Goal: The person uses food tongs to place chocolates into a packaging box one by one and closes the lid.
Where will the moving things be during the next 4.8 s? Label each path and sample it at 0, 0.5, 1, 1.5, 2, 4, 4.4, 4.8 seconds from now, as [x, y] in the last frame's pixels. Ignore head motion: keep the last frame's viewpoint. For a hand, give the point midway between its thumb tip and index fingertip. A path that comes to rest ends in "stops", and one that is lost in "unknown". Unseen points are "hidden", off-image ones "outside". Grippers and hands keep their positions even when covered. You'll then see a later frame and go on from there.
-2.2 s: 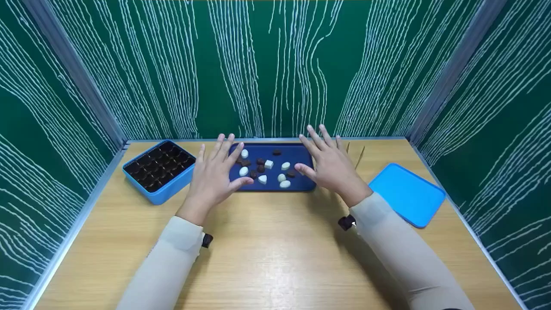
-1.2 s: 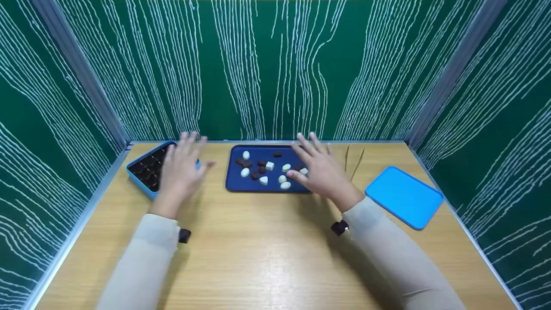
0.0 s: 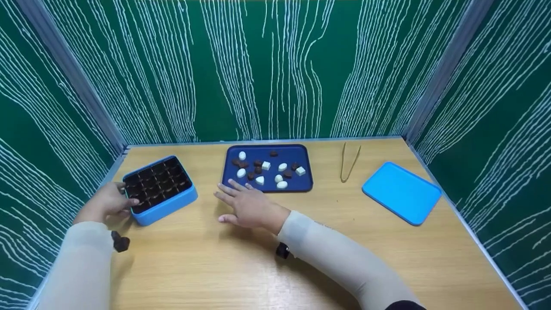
blue chocolate box with divider tray: [159, 189] [174, 210] [207, 218] [244, 217] [263, 212] stops
metal food tongs: [349, 163] [349, 163] [349, 163] [349, 163] [349, 163] [335, 150] [308, 159] [304, 162]
left hand: [142, 192] [156, 210] [187, 218] [225, 213] [244, 208] [249, 204] stops
right hand: [226, 204] [225, 202] [247, 205] [283, 206] [301, 203] [353, 154] [327, 158] [321, 162]

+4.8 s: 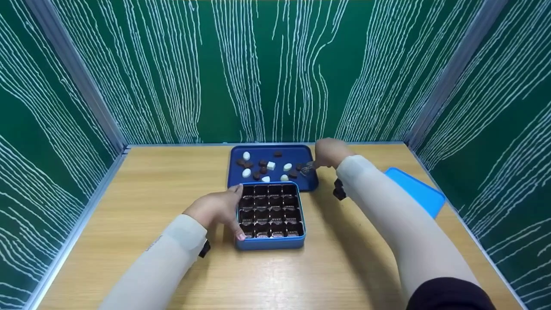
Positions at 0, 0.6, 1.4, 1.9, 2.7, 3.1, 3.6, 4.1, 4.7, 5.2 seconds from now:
metal food tongs: [313, 166] [313, 168] [296, 180] [291, 185] [282, 166] [257, 153] [249, 156] [278, 161] [280, 164] [281, 165]
white square chocolate: [305, 171] [305, 171] [289, 188] [288, 194] stops
white oval chocolate: [246, 156] [246, 156] [246, 156] [246, 156] [246, 156] [246, 156] [245, 155] [298, 168] stops
right hand: [327, 166] [328, 167] [315, 177] [311, 180] [299, 165] [273, 155] [262, 152] [290, 156] [293, 158] [293, 159]

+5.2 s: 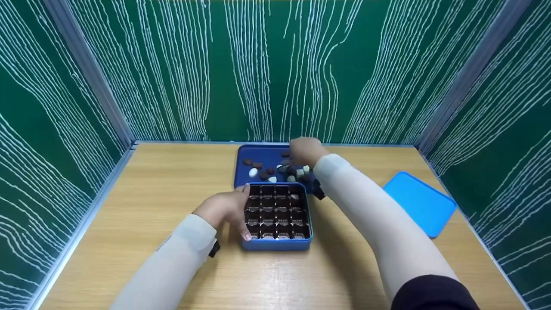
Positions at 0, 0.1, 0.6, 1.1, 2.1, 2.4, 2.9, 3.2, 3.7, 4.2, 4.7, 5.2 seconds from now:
metal food tongs: [288, 165] [288, 165] [290, 162] [289, 183] [285, 181] [296, 161] [311, 164] [311, 165] [310, 163] [278, 177] [271, 188] [269, 192]
white oval chocolate: [306, 169] [306, 169] [306, 169] [306, 169] [306, 169] [306, 169] [306, 169] [306, 170] [304, 164] [269, 180] [266, 193] [266, 196]
white oval chocolate: hidden hidden [278, 167] [280, 189] [280, 196] stops
right hand: [301, 159] [300, 159] [310, 162] [308, 178] [303, 180] [312, 159] [328, 160] [327, 162] [325, 158] [300, 171] [287, 179] [284, 184]

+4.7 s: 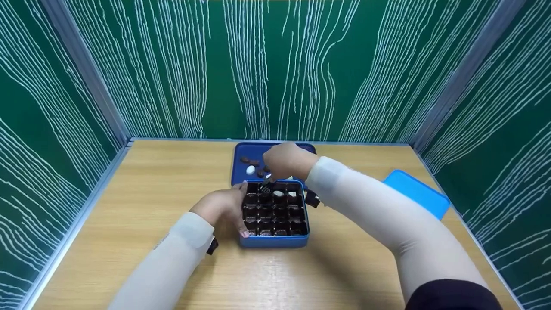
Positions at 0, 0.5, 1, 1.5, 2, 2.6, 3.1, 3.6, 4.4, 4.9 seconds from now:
metal food tongs: [269, 185] [267, 189] [259, 160] [251, 162] [254, 167] [256, 168] [259, 162] [257, 180] [251, 189] [263, 171]
white oval chocolate: [251, 170] [251, 170] [251, 170] [251, 170] [250, 171] [251, 172] [250, 165] [249, 186] [250, 194] [250, 193]
right hand: [285, 176] [281, 181] [278, 157] [270, 164] [273, 165] [269, 166] [276, 158] [271, 175] [264, 178] [279, 162]

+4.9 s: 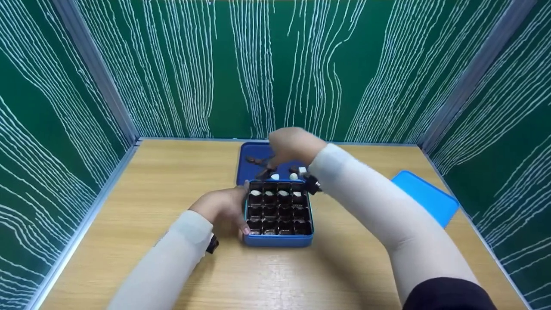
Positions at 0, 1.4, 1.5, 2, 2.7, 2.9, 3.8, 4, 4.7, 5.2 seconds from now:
metal food tongs: [268, 171] [269, 158] [273, 158] [292, 163] [308, 194] [306, 195] [303, 178] [302, 159] [294, 152] [302, 157]
dark oval chocolate: [259, 162] [260, 163] [263, 163] [277, 169] [296, 201] [297, 203] stops
right hand: [284, 162] [290, 156] [291, 156] [316, 165] [331, 192] [329, 191] [322, 181] [323, 158] [310, 152] [320, 156]

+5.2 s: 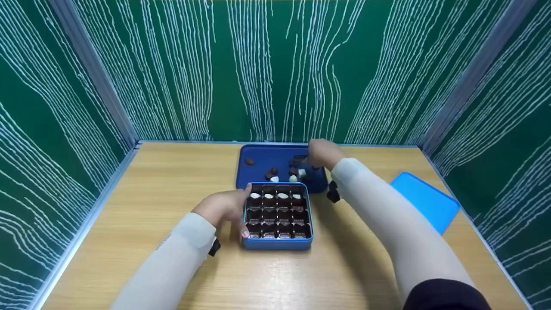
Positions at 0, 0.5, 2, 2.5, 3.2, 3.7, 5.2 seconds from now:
metal food tongs: [301, 159] [304, 162] [291, 194] [286, 201] [277, 168] [255, 161] [279, 165]
dark oval chocolate: [294, 163] [297, 166] [281, 201] [283, 207] stops
dark oval chocolate: [250, 161] [250, 161] [250, 161] [250, 161] [250, 161] [250, 161] [272, 170]
right hand: [320, 158] [323, 161] [316, 192] [305, 194] [302, 169] [275, 162] [297, 164]

